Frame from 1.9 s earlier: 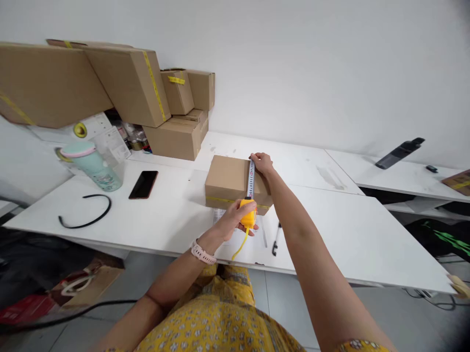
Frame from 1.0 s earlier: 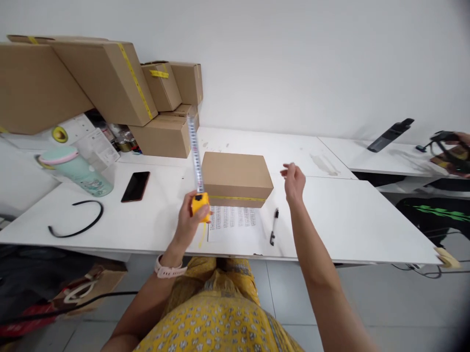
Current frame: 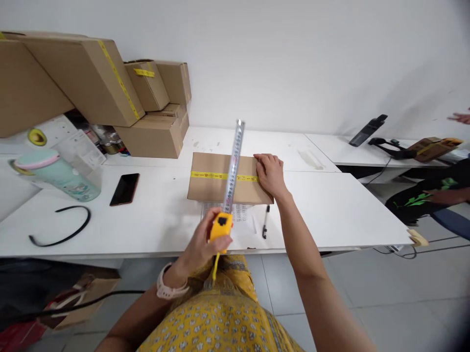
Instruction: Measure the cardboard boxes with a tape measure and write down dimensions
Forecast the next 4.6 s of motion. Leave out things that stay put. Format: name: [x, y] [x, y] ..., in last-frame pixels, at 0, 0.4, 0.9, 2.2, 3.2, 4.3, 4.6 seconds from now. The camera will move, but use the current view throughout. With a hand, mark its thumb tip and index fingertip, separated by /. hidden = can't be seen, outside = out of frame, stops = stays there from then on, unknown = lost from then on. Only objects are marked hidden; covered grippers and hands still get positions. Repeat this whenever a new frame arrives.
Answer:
yellow tape measure: [221, 230] [231, 247] [222, 245] [179, 217] [225, 255] [214, 159] [217, 161]
left hand: [230, 234]/[224, 213] [241, 246]/[237, 232] [230, 247]/[229, 232] [185, 219]/[180, 203] [231, 275]/[234, 245] [217, 171]/[214, 149] [221, 171]/[219, 159]
right hand: [260, 163]/[252, 157] [259, 164]/[248, 151] [255, 165]/[243, 155] [261, 178]/[273, 160] [306, 181]/[293, 178] [265, 217]/[268, 210] [271, 218]/[269, 212]

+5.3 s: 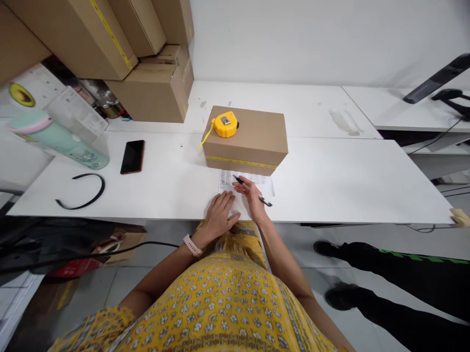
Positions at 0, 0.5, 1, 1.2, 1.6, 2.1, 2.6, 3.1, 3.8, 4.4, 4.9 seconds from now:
black pen: [253, 191] [248, 183] [249, 178] [248, 180] stops
left hand: [238, 213]/[237, 197] [236, 210]/[237, 196] [240, 210]/[239, 195] [236, 209]/[231, 193] [231, 207]/[230, 194] stops
right hand: [251, 183]/[239, 180] [232, 182]/[231, 186] [232, 179]/[234, 182] [230, 180]/[231, 181] [228, 182]/[232, 186] [226, 183]/[231, 187] [227, 184]/[231, 187] [227, 183]/[232, 187] [228, 183]/[233, 187] stops

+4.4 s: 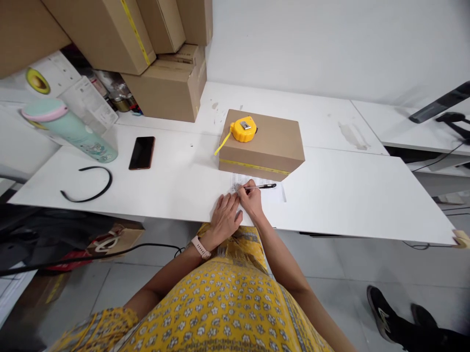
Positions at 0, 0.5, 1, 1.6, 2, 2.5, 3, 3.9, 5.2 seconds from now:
black pen: [257, 187] [258, 187] [257, 187] [256, 187] [255, 187] [255, 187] [257, 186] [256, 188] [290, 214]
right hand: [240, 186]/[244, 190] [241, 186]/[245, 191] [239, 186]/[244, 190] [239, 186]/[243, 191] [240, 186]/[244, 190] [239, 187]/[244, 191] [241, 187]/[245, 190] [241, 187]/[244, 190] [289, 193]/[286, 189]

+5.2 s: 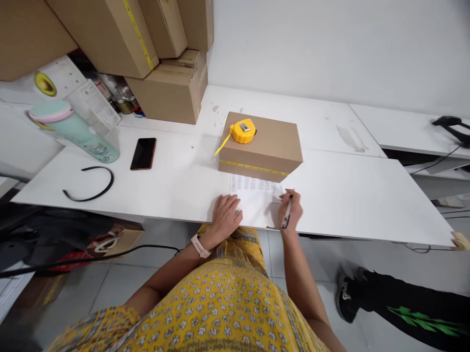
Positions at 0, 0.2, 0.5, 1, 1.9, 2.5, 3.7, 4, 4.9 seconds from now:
yellow tape measure: [244, 130] [244, 130] [246, 128] [269, 145] [231, 127] [214, 118] [214, 122] [214, 123] [274, 177]
black pen: [287, 212] [306, 204] stops
left hand: [240, 209]/[242, 200] [241, 170]/[239, 158] [251, 140]/[247, 115] [281, 132]/[276, 147] unknown
right hand: [287, 194]/[284, 190] [311, 198]/[307, 191] [311, 200]/[312, 188] [303, 143]/[282, 149] [309, 130]/[314, 140] [295, 134]/[303, 144] [296, 136]/[303, 145] [294, 136]/[302, 144] [267, 113]/[271, 122]

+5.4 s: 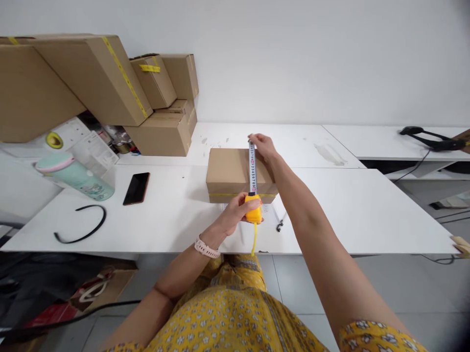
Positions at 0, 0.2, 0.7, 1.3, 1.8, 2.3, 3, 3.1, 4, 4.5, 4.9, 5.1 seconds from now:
cardboard box with yellow tape: [241, 176] [241, 176] [248, 179] [246, 169] [246, 167] [244, 166] [244, 175] [245, 186] [247, 184] [252, 174] stops
yellow tape measure: [253, 208] [218, 205] [201, 183] [253, 226] [254, 231] [255, 230] [248, 243] [245, 249] [201, 212] [225, 222] [248, 275] [247, 259]
left hand: [262, 201]/[255, 202] [230, 211]/[219, 193] [208, 180]/[204, 172] [265, 224]/[255, 214] [263, 233]/[254, 221] [265, 234]/[255, 221] [256, 258]/[247, 226] [255, 266]/[246, 232] [208, 211]/[197, 199] [234, 232]/[225, 208] [252, 303]/[258, 262] [253, 279]/[246, 229]
right hand: [250, 134]/[251, 143] [293, 151]/[286, 153] [278, 162]/[283, 157] [269, 147]/[263, 135] [265, 148]/[254, 141] [267, 147]/[254, 141] [270, 159]/[260, 152] [270, 176]/[260, 166] [298, 189]/[276, 182] [299, 189]/[295, 183] [324, 199]/[307, 195] [278, 218]/[268, 216]

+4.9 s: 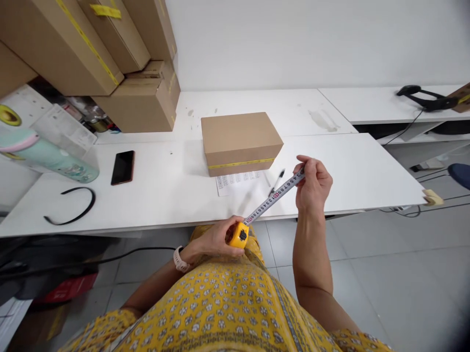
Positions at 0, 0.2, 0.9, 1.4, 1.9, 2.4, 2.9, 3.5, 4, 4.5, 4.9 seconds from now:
yellow tape measure: [239, 235] [238, 221] [205, 188] [201, 189] stops
black pen: [277, 182] [277, 182] [278, 189] [264, 184] [241, 178] [236, 177] [233, 178] [233, 178] stops
left hand: [243, 255]/[249, 224] [244, 237]/[236, 196] [206, 196]/[207, 180] [241, 216]/[237, 197] [242, 219]/[235, 195] stops
right hand: [311, 156]/[295, 156] [266, 181]/[258, 182] [283, 180]/[283, 173] [255, 184]/[255, 190] [227, 182]/[230, 183] [227, 183]/[232, 187] stops

